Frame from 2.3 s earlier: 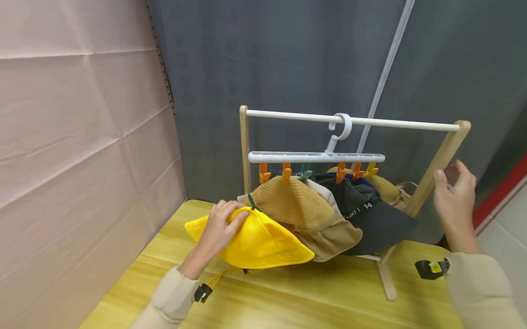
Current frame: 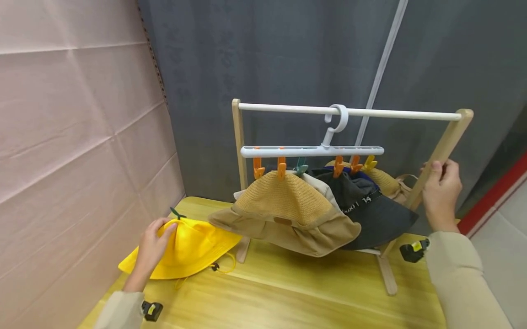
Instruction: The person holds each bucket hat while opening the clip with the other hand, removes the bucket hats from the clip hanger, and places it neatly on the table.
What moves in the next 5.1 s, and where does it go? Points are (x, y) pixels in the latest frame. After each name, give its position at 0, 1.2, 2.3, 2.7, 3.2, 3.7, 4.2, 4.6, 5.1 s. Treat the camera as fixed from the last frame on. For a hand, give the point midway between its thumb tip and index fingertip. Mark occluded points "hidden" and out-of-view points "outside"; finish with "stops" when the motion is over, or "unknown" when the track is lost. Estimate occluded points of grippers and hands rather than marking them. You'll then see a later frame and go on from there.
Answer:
yellow bucket hat: (185, 247) (191, 235) (191, 241) (190, 235) (189, 233) (189, 230) (181, 230) stops
left hand: (171, 225) (174, 208) (197, 253) (199, 245) (199, 241) (197, 233) (228, 185) (260, 185) (267, 180)

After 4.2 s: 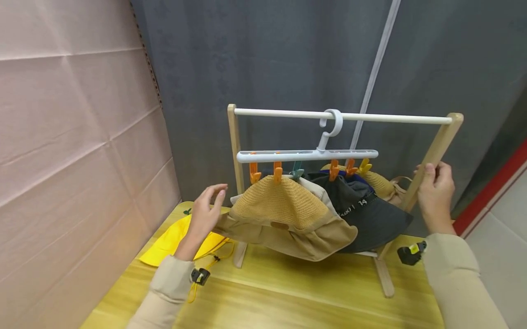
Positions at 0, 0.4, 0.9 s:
left hand: (224, 190) (257, 189) (264, 184)

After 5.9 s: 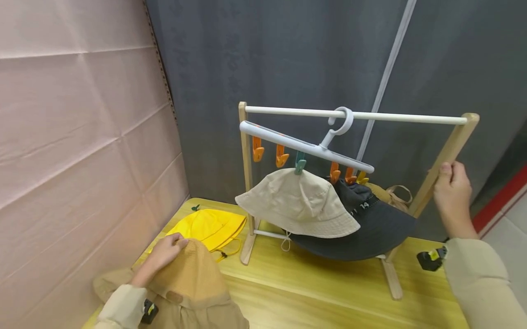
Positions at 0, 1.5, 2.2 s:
left hand: (183, 245) (208, 260) (254, 205)

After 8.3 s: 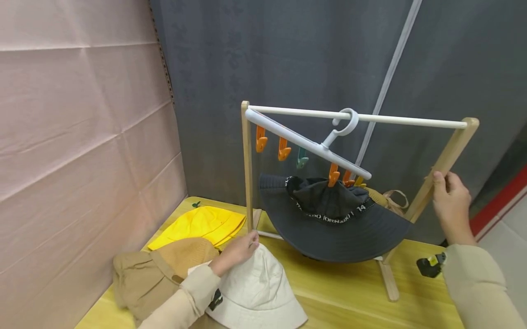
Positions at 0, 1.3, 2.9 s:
light beige bucket hat: (255, 288) (259, 291) (268, 295)
left hand: (258, 246) (244, 301) (334, 174)

